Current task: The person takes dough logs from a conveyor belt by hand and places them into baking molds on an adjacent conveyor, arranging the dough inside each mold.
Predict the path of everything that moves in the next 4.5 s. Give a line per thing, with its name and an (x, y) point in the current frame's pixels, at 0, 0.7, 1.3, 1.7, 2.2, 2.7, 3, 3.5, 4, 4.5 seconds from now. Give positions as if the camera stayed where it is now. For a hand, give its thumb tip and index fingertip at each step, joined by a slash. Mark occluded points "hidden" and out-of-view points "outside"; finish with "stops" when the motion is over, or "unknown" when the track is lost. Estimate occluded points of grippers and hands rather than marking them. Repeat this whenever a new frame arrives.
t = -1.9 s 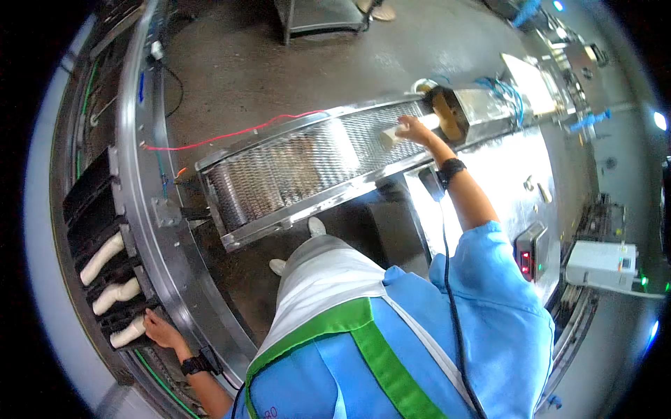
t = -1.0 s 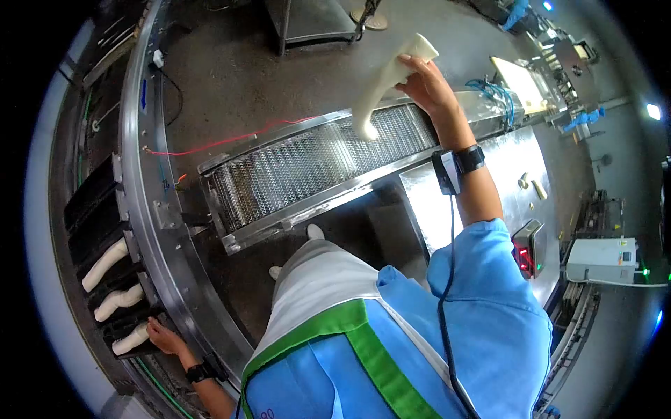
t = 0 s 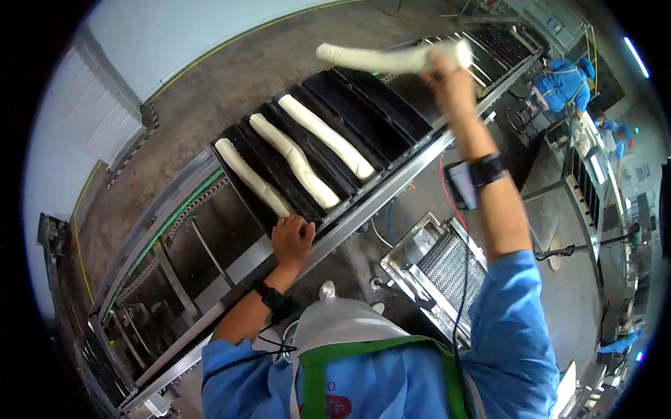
white dough log: (396, 60) (367, 115) stops
white dough log: hidden (504, 340) (527, 327) (522, 135) (389, 100) (389, 100) (397, 96) (396, 87) (398, 99) (404, 113)
white dough log: hidden hidden hidden hidden hidden hidden hidden hidden (554, 205) (570, 219)
left hand: (311, 224)/(304, 229) (304, 212)/(300, 205) (315, 217)/(310, 213) (318, 215)/(311, 222) (314, 209)/(309, 213) (415, 161)/(415, 153) (409, 107)/(405, 106) (373, 72)/(374, 68) (358, 77)/(353, 71) (419, 83)/(418, 83)
right hand: (437, 55)/(438, 50) (488, 316)/(498, 306) (535, 320)/(546, 308) (581, 163)/(581, 150) (489, 195)/(486, 190) (515, 243)/(510, 240) (510, 220)/(504, 214) (419, 128)/(414, 124) (426, 147)/(422, 143) (521, 219)/(523, 210)

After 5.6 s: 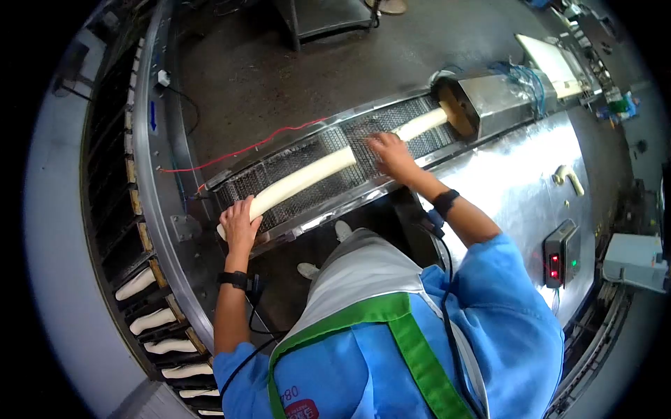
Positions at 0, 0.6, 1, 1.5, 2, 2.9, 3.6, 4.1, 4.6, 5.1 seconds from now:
white dough log: (294, 184) (203, 177) (168, 163) (127, 150) (97, 128) (120, 173) (120, 173) (120, 173) (120, 173) (129, 189)
white dough log: (419, 125) (390, 127) (362, 119) (291, 86) (275, 53) (100, 113) (141, 212) stops
white dough log: hidden hidden hidden hidden hidden hidden (313, 95) (290, 83) (134, 96) (129, 168)
left hand: (260, 218)/(252, 197) (216, 177)/(224, 176) (184, 164)/(193, 150) (130, 157)/(141, 144) (88, 129)/(90, 119) (123, 188)/(123, 185) (144, 163)/(143, 162) (150, 173)/(147, 171) (161, 158)/(158, 157) (130, 197)/(129, 192)
right hand: (380, 162)/(369, 141) (423, 118)/(417, 109) (397, 117)/(391, 102) (309, 76)/(309, 78) (292, 40)/(294, 46) (104, 103)/(108, 101) (297, 89)/(293, 81) (271, 100)/(264, 92) (140, 72)/(140, 60) (150, 176)/(146, 179)

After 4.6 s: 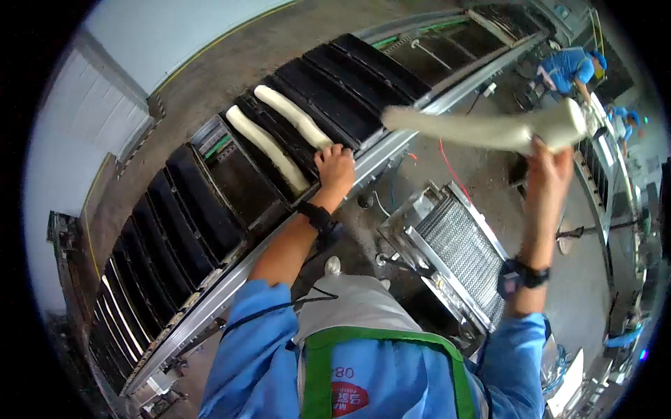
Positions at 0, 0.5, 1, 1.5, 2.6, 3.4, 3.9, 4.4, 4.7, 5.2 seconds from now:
white dough log: (294, 115) (280, 129) (274, 145) (298, 153) stops
white dough log: (488, 130) (310, 110) (310, 110) (299, 137) (327, 121) stops
white dough log: hidden hidden hidden (493, 254) (511, 195) (347, 107) (347, 107) (347, 107) (347, 107) (348, 97)
white dough log: hidden hidden hidden hidden hidden hidden (518, 297) (466, 89) (375, 85) (375, 85)
left hand: (349, 160)/(347, 153) (264, 122)/(269, 115) (251, 124)/(250, 123) (270, 133)/(274, 130) (371, 168)/(366, 155) (371, 172)/(367, 158) unknown
right hand: (539, 142)/(548, 125) (317, 160)/(310, 152) (304, 200)/(302, 195) (308, 188)/(314, 183) (533, 207)/(524, 188) (495, 236)/(497, 227) (516, 282)/(526, 271) (513, 109)/(519, 101) (427, 119)/(426, 109) (381, 139)/(381, 136)

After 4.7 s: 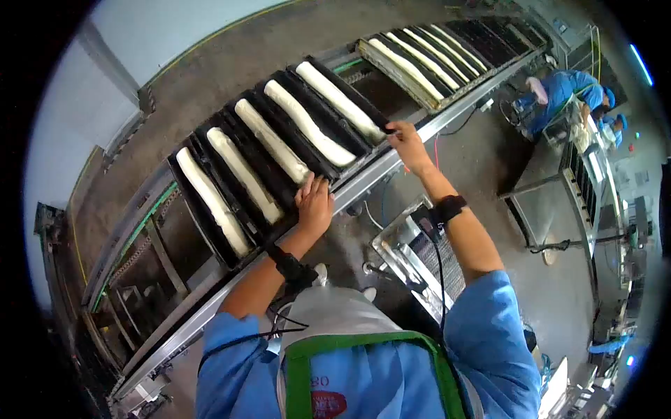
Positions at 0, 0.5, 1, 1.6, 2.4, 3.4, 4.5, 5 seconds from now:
white dough log: (308, 125) (307, 117) (340, 115) (340, 115) (340, 115) hidden hidden hidden
white dough log: (339, 101) (339, 101) (349, 90) (323, 117) (416, 88) hidden hidden hidden
white dough log: hidden hidden hidden (557, 244) (571, 225) (584, 245) (560, 245) (570, 223)
white dough log: hidden hidden hidden hidden hidden (594, 254) (568, 238) (572, 217)
left hand: (330, 198)/(325, 182) (297, 107)/(295, 100) (319, 70)/(316, 73) (314, 83)/(311, 84) (477, 134)/(478, 127) (555, 198)/(563, 200) (557, 218)/(557, 216) (553, 190)/(558, 191)
right hand: (390, 137)/(389, 126) (339, 161)/(340, 157) (373, 141)/(373, 133) (440, 167)/(440, 156) (565, 215)/(567, 209) (601, 280)/(599, 281) (562, 275)/(566, 268) (575, 259)/(578, 258)

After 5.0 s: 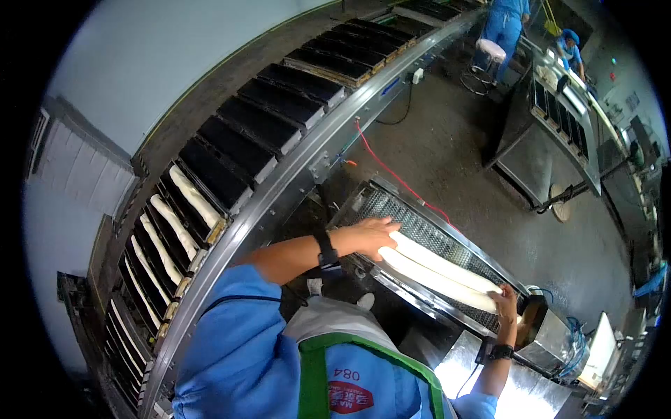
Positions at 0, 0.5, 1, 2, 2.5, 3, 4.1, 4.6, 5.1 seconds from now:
white dough log: (436, 282) (383, 228) (352, 193) (281, 121) (259, 129) (234, 150) stops
white dough log: (442, 266) (384, 206) (352, 173) (270, 81) (270, 81) (240, 113) (246, 133) (259, 138) (256, 146)
white dough log: hidden (507, 305) (507, 305) (466, 266) (443, 247) (416, 165) (272, 121) stops
white dough log: hidden hidden hidden hidden (477, 269) hidden (443, 252) (345, 135) (293, 110)
left hand: (379, 257)/(393, 247) (311, 202)/(321, 194) (298, 166)/(310, 159) (267, 108)/(271, 102) (254, 107)/(256, 104) (270, 140)/(272, 139) (282, 152)/(280, 150) (265, 136)/(263, 134) (263, 141)/(259, 139)
right hand: (491, 294)/(498, 289) (465, 246)/(472, 241) (436, 215)/(443, 213) (348, 127)/(349, 121) (423, 239)/(428, 217) (397, 140)/(410, 120) (421, 254)/(424, 237) (374, 120)/(387, 109) (360, 135)/(364, 124)

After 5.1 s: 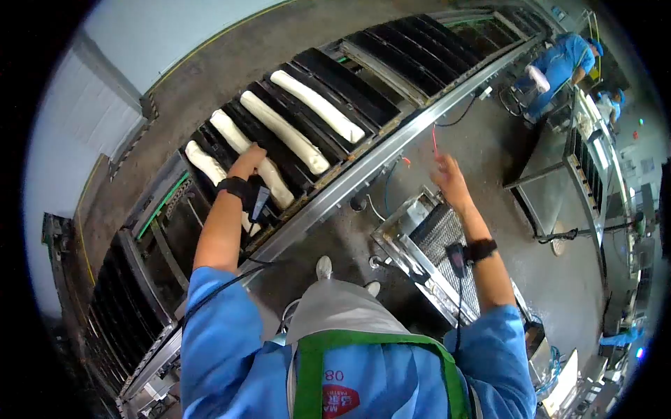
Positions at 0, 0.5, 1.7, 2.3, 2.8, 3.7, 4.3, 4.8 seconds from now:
white dough log: (252, 157) (239, 145) (239, 145) (239, 145) hidden hidden hidden hidden
white dough log: (318, 106) (318, 106) (320, 107) (305, 120) (266, 149) stops
white dough log: hidden (530, 306) (343, 93) (331, 103) (343, 78) (382, 109) stops
white dough log: hidden hidden hidden hidden (557, 158) (561, 213) (547, 208) (560, 138)
left hand: (263, 149)/(256, 142) (295, 137)/(298, 124) (325, 92)/(319, 88) (288, 78)/(292, 81) (286, 54)/(282, 60) (446, 112)/(438, 97) (464, 116)/(456, 101) (432, 122)/(425, 106)
right hand: (431, 175)/(439, 158) (511, 305)/(515, 292) (394, 100)/(389, 94) (356, 147)/(354, 149) (385, 125)/(379, 122) (541, 237)/(548, 227) (543, 237)/(546, 228) (559, 152)/(554, 145)

